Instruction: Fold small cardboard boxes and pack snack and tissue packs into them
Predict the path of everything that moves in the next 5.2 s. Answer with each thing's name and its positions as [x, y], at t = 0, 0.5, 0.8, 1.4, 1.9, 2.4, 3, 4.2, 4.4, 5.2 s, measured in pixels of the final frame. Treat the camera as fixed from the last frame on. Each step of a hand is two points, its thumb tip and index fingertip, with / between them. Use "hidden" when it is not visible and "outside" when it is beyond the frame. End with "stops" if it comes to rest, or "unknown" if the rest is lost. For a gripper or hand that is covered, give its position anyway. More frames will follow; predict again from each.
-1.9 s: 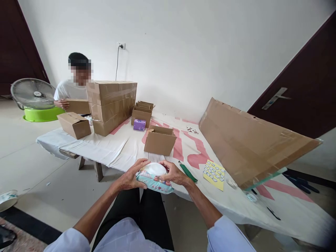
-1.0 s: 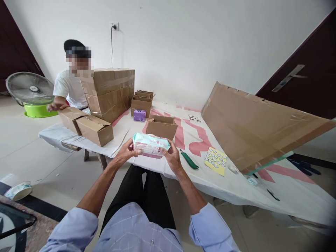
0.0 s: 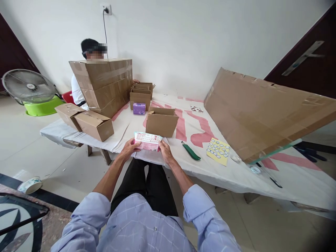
teal and pink wet wipes pack: [148, 141] [150, 138] [149, 140] [149, 132] [150, 128] [149, 138] [144, 142] [136, 128] [135, 134] [135, 137]
left hand: [142, 142]/[142, 139] [143, 140]/[142, 136] [143, 142]/[142, 138] [143, 140]/[142, 128] [143, 138]/[143, 124] [141, 141]/[142, 135] [139, 148]/[140, 140] [132, 136]/[132, 124] [130, 141]/[132, 129] [129, 144]/[132, 132]
right hand: [157, 140]/[153, 139] [157, 140]/[154, 133] [156, 142]/[154, 135] [160, 135]/[157, 127] [162, 133]/[160, 122] [158, 142]/[156, 132] [153, 150]/[153, 139] [149, 137]/[146, 131] [168, 122]/[171, 112] [168, 128]/[165, 129]

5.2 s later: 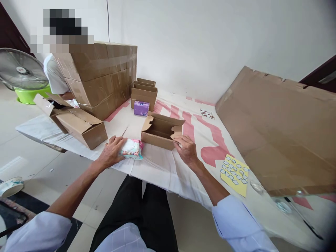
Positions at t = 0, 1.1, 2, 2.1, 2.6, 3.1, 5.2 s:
teal and pink wet wipes pack: [131, 148] [131, 143] [133, 123] [134, 123] [133, 113] [133, 110] [133, 110]
small cardboard box: [162, 131] [140, 102] stops
green utility knife: [202, 173] [202, 173] [199, 170] [199, 171] [199, 172] [199, 172] [210, 193]
left hand: [123, 155]/[128, 141] [123, 148]/[129, 137] [140, 130]/[137, 133] [140, 128]/[138, 131] [139, 118]/[136, 121] [141, 125]/[140, 121] [77, 123]/[68, 124]
right hand: [174, 141]/[170, 142] [170, 152]/[167, 145] [200, 177]/[201, 170] [200, 177]/[201, 171] [201, 177]/[201, 171] [201, 177]/[200, 171] [150, 155]/[142, 150]

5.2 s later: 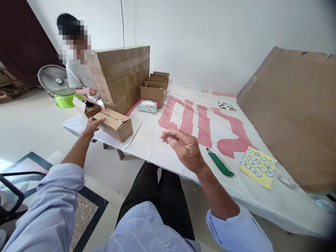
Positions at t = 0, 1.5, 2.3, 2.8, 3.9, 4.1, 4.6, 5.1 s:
small cardboard box with sticker: [113, 124] [164, 146] [163, 148] [164, 147] [164, 144] stops
green utility knife: [220, 164] [224, 153] [164, 134] [187, 134] hidden hidden [220, 166] [220, 166]
left hand: [105, 118]/[98, 120] [150, 144]/[148, 139] [151, 147]/[150, 139] [150, 146]/[149, 139] [148, 135]/[148, 129] [147, 135]/[148, 129] [151, 149]/[149, 128] [159, 146]/[150, 126]
right hand: [167, 137]/[160, 133] [224, 156]/[221, 151] [167, 135]/[164, 139] [187, 134]/[186, 138] [189, 141]/[186, 135] [183, 142]/[179, 138] [181, 165]/[181, 165] [171, 148]/[174, 149]

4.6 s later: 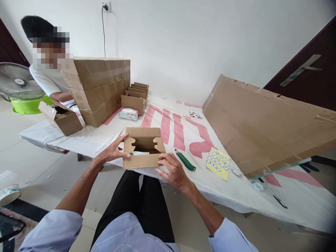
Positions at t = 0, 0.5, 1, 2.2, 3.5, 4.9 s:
small cardboard box with sticker: [143, 148] [142, 147] [144, 147] [145, 146] [147, 156] [148, 152]
green and white snack pack: [141, 153] [141, 153] [141, 153] [141, 153] [141, 153] [135, 156]
left hand: [130, 154]/[129, 133] [138, 150]/[130, 132] [118, 145]/[120, 137] [130, 165]/[131, 144] [129, 165]/[128, 151] [131, 167]/[131, 145]
right hand: [157, 166]/[158, 166] [149, 152]/[152, 152] [160, 151]/[161, 144] [164, 152]/[164, 145] [172, 157]/[175, 146] [143, 158]/[144, 152]

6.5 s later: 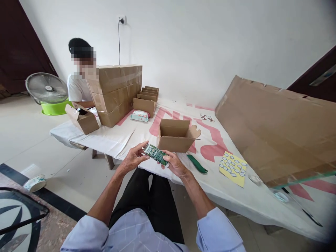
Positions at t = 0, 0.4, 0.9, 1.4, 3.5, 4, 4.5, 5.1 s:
green and white snack pack: [156, 155] [154, 155] [152, 157] [145, 155] [141, 118] [142, 113] [140, 150] [145, 158]
left hand: [150, 157]/[149, 141] [146, 156]/[146, 147] [141, 151]/[142, 152] [140, 160]/[140, 147] [136, 124]/[132, 109] [137, 118]/[132, 101] [133, 154]/[136, 143] [139, 161]/[142, 152]
right hand: [162, 157]/[159, 155] [161, 156]/[155, 155] [158, 156]/[151, 158] [152, 155]/[151, 154] unknown

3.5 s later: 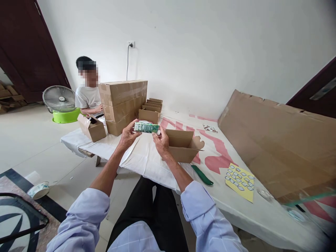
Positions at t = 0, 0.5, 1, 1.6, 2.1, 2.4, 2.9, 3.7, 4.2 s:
small cardboard box with sticker: [182, 146] [182, 146] [182, 146] [182, 146] [183, 145] [185, 147] [181, 148] [180, 152] [176, 153]
green and white snack pack: [147, 128] [149, 124] [145, 159] [149, 167] stops
left hand: [142, 133]/[139, 120] [143, 128]/[139, 113] [137, 162]/[141, 152] [143, 170]/[146, 161] [169, 156]/[165, 136] [175, 162]/[169, 134] [177, 164]/[171, 134] [177, 165]/[176, 140] [178, 164]/[178, 142]

